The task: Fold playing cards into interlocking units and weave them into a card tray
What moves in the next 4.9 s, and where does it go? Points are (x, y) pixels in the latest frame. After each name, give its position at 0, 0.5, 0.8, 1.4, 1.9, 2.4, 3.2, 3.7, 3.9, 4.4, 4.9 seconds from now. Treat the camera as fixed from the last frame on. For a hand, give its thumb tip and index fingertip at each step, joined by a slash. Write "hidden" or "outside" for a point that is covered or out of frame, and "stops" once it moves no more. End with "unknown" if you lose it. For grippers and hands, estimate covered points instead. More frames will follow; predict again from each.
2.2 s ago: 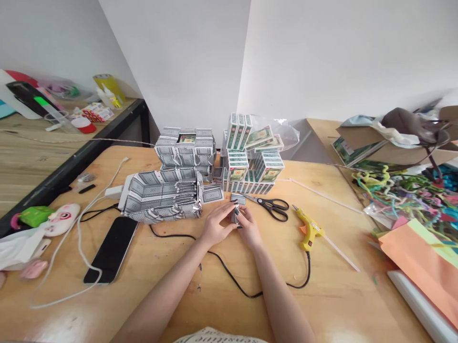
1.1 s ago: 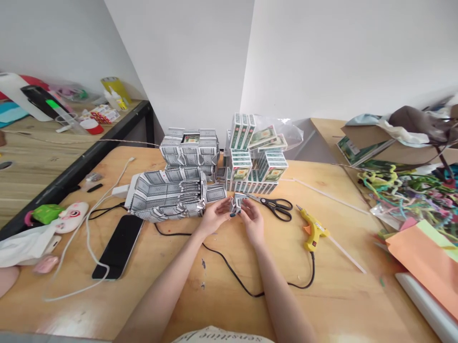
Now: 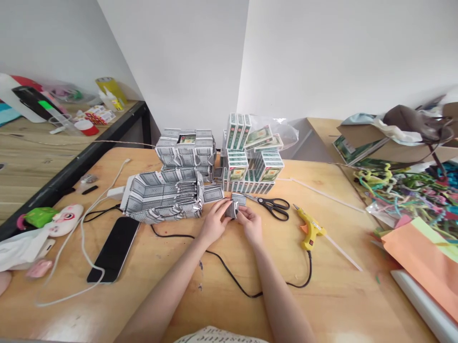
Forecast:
folded playing card unit: (232, 210) (232, 211) (231, 210) (233, 217) (232, 224) (235, 217) (237, 216) (236, 215) (235, 214) (235, 215) (238, 210)
patterned-back playing card: (213, 193) (213, 193) (213, 193) (213, 193) (213, 193) (213, 193) (213, 193) (213, 193) (213, 193) (215, 196) (220, 206)
left hand: (228, 217)/(233, 201) (228, 217)/(234, 203) (227, 217)/(232, 201) (236, 225)/(236, 205) (236, 224)/(226, 227) (233, 212)/(230, 218) (234, 213)/(231, 226) (237, 218)/(231, 228) (234, 216)/(230, 225) (221, 202)/(221, 195) (224, 211)/(222, 202)
right hand: (238, 212)/(236, 208) (238, 211)/(237, 211) (234, 216)/(234, 208) (237, 213)/(234, 214) (237, 211)/(239, 223) (245, 209)/(240, 216) (247, 208)/(242, 217) (245, 206)/(242, 216) (244, 205)/(240, 214) (244, 203)/(240, 213) (244, 205)/(242, 208)

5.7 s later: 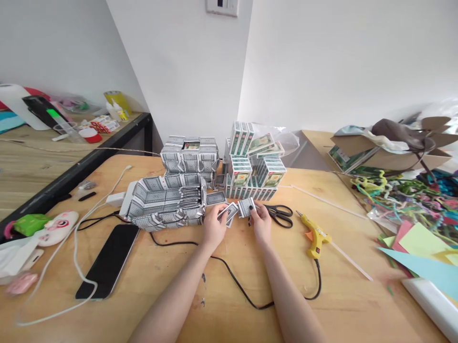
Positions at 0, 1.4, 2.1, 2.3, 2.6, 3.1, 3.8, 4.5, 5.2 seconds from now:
right hand: (252, 208)/(252, 202) (252, 207)/(250, 202) (252, 207)/(250, 202) (250, 207)/(249, 200) (248, 209)/(249, 199) (244, 211)/(246, 199) (242, 213)/(243, 201) (239, 214)/(241, 202) (249, 208)/(252, 197)

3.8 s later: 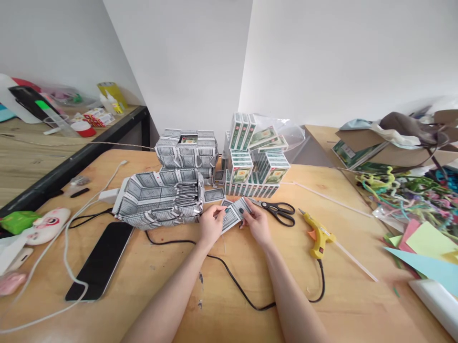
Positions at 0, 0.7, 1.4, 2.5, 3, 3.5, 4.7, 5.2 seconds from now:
folded playing card unit: (243, 207) (241, 209) (247, 204) (243, 206) (267, 204) (270, 205) (261, 205) (259, 204)
folded playing card unit: hidden hidden hidden hidden (242, 206) (242, 206) hidden (226, 203)
patterned-back playing card: (230, 216) (229, 216) (234, 211) (232, 211) (255, 203) (256, 205) (247, 200) (245, 200)
left hand: (223, 211)/(227, 210) (221, 212)/(224, 207) (229, 211)/(228, 205) (231, 211)/(229, 210) (234, 216)/(237, 209) (237, 221)/(241, 210) unknown
right hand: (243, 211)/(243, 198) (239, 212)/(241, 199) (249, 206)/(253, 194) (243, 209)/(246, 198) (268, 207)/(275, 200) (272, 207)/(277, 200) (258, 207)/(265, 199) (258, 207)/(264, 198)

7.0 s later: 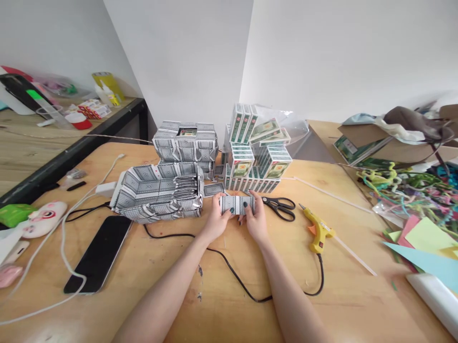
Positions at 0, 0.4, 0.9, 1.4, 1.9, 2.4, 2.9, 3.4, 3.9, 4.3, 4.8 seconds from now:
folded playing card unit: (246, 204) (246, 206) (246, 211) (245, 211) (261, 206) (250, 211) (244, 224) stops
folded playing card unit: (228, 203) (227, 205) (231, 211) (230, 211) (246, 199) (240, 204) stops
patterned-back playing card: (238, 204) (238, 206) (239, 211) (238, 212) (252, 201) (244, 207) (251, 206) hidden hidden hidden hidden
patterned-back playing card: (227, 209) (227, 209) (227, 209) (227, 209) (227, 209) (227, 204) (217, 212) (232, 210) (230, 224) (233, 225) (235, 225)
left hand: (232, 211)/(226, 197) (235, 208)/(226, 200) (232, 202)/(230, 205) (231, 204)/(229, 205) (232, 210)/(227, 196) (225, 210)/(230, 200) (217, 219)/(226, 219) (229, 214)/(236, 218) (180, 183)/(185, 175) (183, 173)/(192, 172) (182, 177)/(194, 177)
right hand: (246, 204)/(250, 193) (247, 204)/(251, 195) (245, 204)/(245, 199) (243, 205)/(245, 205) (265, 203)/(264, 198) (253, 205)/(252, 199) (237, 211)/(232, 205) (237, 204)/(230, 201) (236, 207)/(233, 203) stops

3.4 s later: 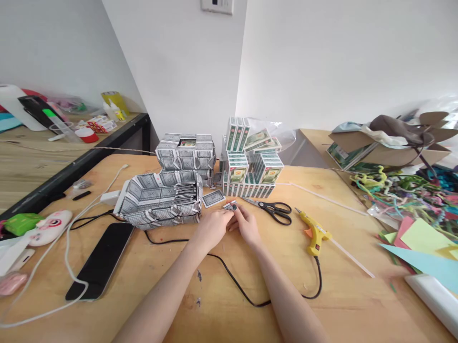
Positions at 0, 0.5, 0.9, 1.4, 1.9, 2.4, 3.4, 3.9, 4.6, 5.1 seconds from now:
patterned-back playing card: (227, 211) (225, 224) (225, 225) (226, 225) (226, 225) (243, 211) (248, 203) (245, 205) (237, 209) (234, 208)
folded playing card unit: hidden hidden hidden hidden (188, 180) (224, 200) (226, 210) (225, 210) (218, 208) (219, 209)
left hand: (227, 219)/(234, 222) (181, 189)/(185, 182) (183, 180)/(192, 180) (182, 184)/(194, 183) (185, 180)/(191, 178) (212, 203)/(216, 186) (219, 211)/(224, 199) (219, 210)/(220, 198) (224, 210)/(217, 201) (222, 208)/(217, 203)
right hand: (234, 209)/(228, 206) (233, 211)/(230, 209) (233, 212)/(230, 210) (232, 212)/(230, 210) (232, 212)/(229, 210) (246, 206)/(247, 201) (250, 203)/(252, 205) (247, 205)/(249, 208) (239, 210)/(239, 207) (231, 219)/(235, 210)

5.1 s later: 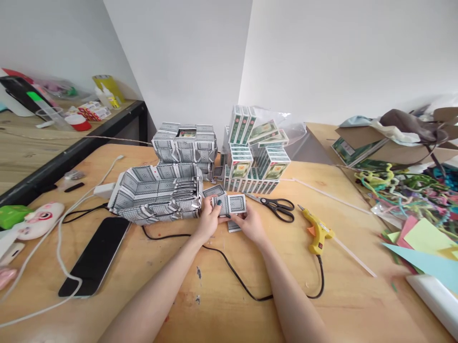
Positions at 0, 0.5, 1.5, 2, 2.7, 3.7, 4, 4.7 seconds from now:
folded playing card unit: hidden hidden (251, 202) (250, 203) (252, 204) (242, 211) stops
patterned-back playing card: (235, 204) (233, 198) (233, 201) (233, 200) (236, 205) (232, 212) stops
left hand: (223, 204)/(218, 198) (219, 202)/(215, 197) (220, 202)/(216, 197) (219, 202)/(215, 197) (223, 207)/(220, 202) (223, 206)/(222, 207) stops

